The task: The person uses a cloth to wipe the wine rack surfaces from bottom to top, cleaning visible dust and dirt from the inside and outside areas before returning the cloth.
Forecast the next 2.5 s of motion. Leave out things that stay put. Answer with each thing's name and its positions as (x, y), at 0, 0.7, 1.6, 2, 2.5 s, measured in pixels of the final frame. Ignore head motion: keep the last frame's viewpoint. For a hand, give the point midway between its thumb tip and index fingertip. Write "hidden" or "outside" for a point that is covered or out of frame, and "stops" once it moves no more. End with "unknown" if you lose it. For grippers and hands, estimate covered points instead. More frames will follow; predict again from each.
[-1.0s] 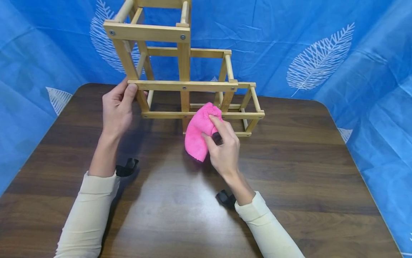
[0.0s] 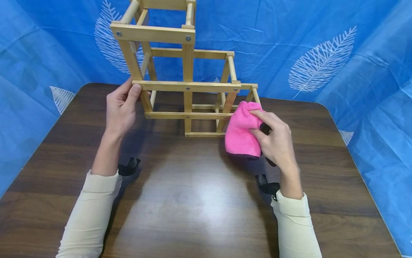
pink cloth with black trim: (244, 129) (270, 128) (292, 115) (287, 114) (296, 114)
left hand: (139, 77) (140, 77) (150, 81) (190, 72) (188, 74)
right hand: (252, 120) (282, 118) (309, 104) (303, 103) (313, 103)

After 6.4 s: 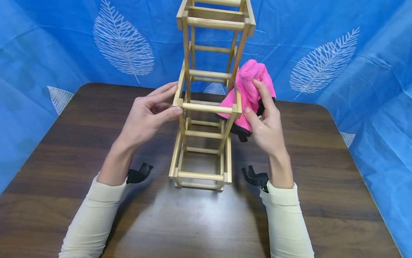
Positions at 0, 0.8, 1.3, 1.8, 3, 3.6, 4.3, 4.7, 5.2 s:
pink cloth with black trim: (248, 96) (249, 100) (253, 109) (260, 118) (248, 98) (243, 109) (243, 118) (243, 122) (244, 125)
right hand: (250, 94) (245, 110) (251, 117) (260, 130) (250, 99) (245, 108) (248, 119) (243, 125) (243, 135)

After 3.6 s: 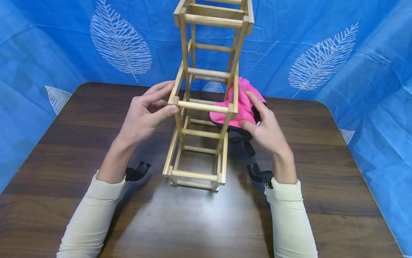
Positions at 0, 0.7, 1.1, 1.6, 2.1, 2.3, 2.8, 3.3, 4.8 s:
pink cloth with black trim: (241, 107) (241, 116) (241, 120) (242, 123) (244, 126) (247, 136) (242, 145) (234, 146) (184, 163)
right hand: (243, 106) (246, 117) (241, 123) (241, 133) (246, 138) (247, 147) (244, 159) (234, 159) (183, 179)

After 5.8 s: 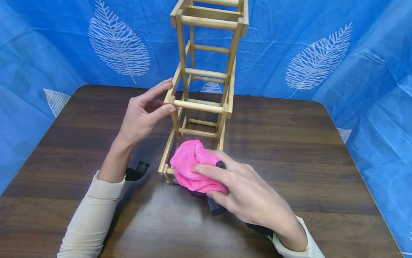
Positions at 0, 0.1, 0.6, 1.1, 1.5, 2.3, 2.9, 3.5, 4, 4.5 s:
pink cloth with black trim: (196, 167) (196, 167) (179, 166) (223, 124) (217, 123) (195, 127) (239, 108) (249, 106) (273, 102) (252, 105)
right hand: (199, 182) (199, 182) (182, 184) (216, 144) (214, 138) (194, 142) (235, 121) (256, 112) (278, 105) (253, 112)

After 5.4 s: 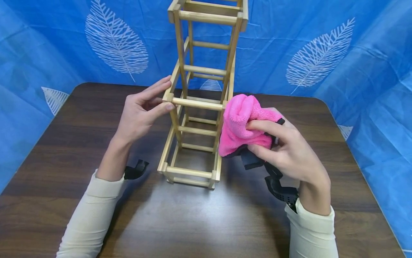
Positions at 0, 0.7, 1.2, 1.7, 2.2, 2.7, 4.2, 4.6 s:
wooden stepped wine rack: (202, 90) (201, 90) (201, 91) (201, 91) (201, 90) (202, 91) (209, 90) (210, 92)
pink cloth with black trim: (247, 126) (240, 138) (232, 160) (234, 146) (241, 144) (263, 118) (274, 108) (279, 106)
left hand: (172, 94) (172, 94) (171, 94) (171, 94) (171, 94) (174, 91) (208, 103) (200, 109)
right hand: (250, 141) (242, 148) (237, 172) (240, 153) (247, 151) (265, 128) (274, 117) (279, 115)

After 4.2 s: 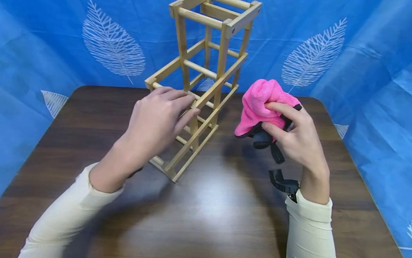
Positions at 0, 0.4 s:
left hand: (200, 105) (192, 111)

